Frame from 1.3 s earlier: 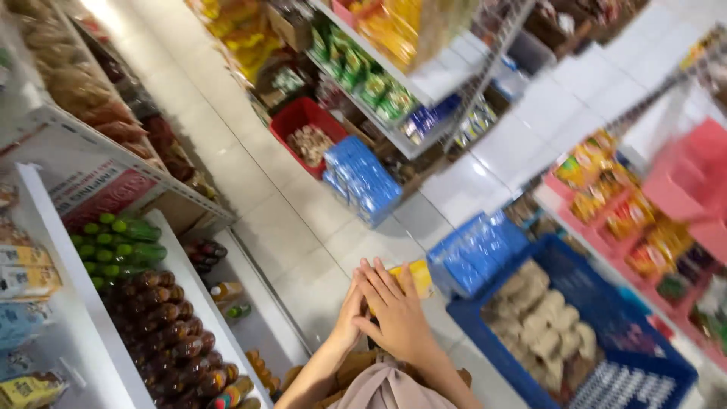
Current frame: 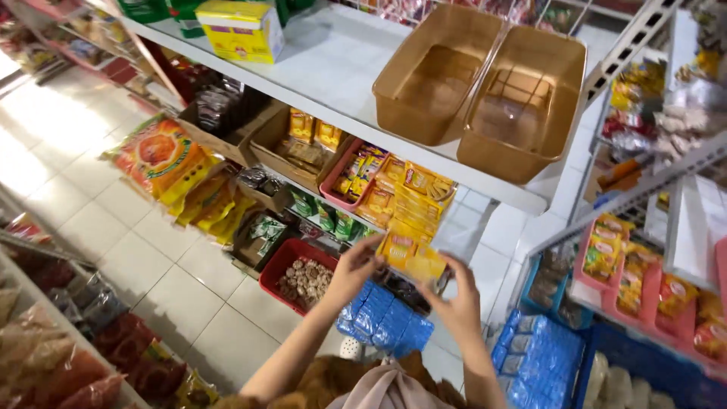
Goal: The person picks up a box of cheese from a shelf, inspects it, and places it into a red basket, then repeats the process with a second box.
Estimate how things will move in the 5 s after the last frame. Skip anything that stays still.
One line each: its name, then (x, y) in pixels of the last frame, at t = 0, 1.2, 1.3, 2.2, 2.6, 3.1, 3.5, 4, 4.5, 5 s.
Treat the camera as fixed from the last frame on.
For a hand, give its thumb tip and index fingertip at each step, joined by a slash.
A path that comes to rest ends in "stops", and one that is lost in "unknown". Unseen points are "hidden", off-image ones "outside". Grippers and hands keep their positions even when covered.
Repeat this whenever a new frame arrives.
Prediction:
yellow Prochiz cheese box: (411, 257) (422, 174) (407, 182) stops
left hand: (381, 260)/(382, 236) (416, 185)/(407, 149) (411, 192)/(396, 150) outside outside outside outside unknown
right hand: (420, 285)/(442, 255) (433, 194)/(464, 175) (431, 206)/(467, 188) outside outside outside outside unknown

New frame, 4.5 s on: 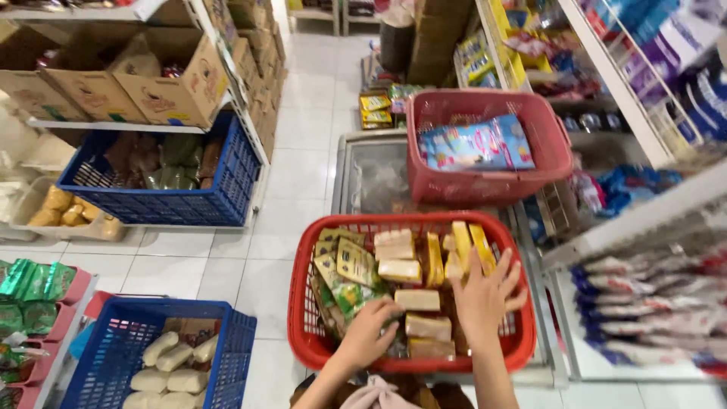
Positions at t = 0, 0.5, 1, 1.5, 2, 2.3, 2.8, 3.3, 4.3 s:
yellow Prochiz cheese box: (463, 247) (419, 283) outside outside outside outside outside hidden hidden
left hand: (395, 325)/(399, 307) (381, 316)/(375, 283) outside outside outside outside outside unknown
right hand: (453, 275)/(475, 254) (452, 284)/(452, 264) (283, 390)/(272, 394) outside outside outside unknown

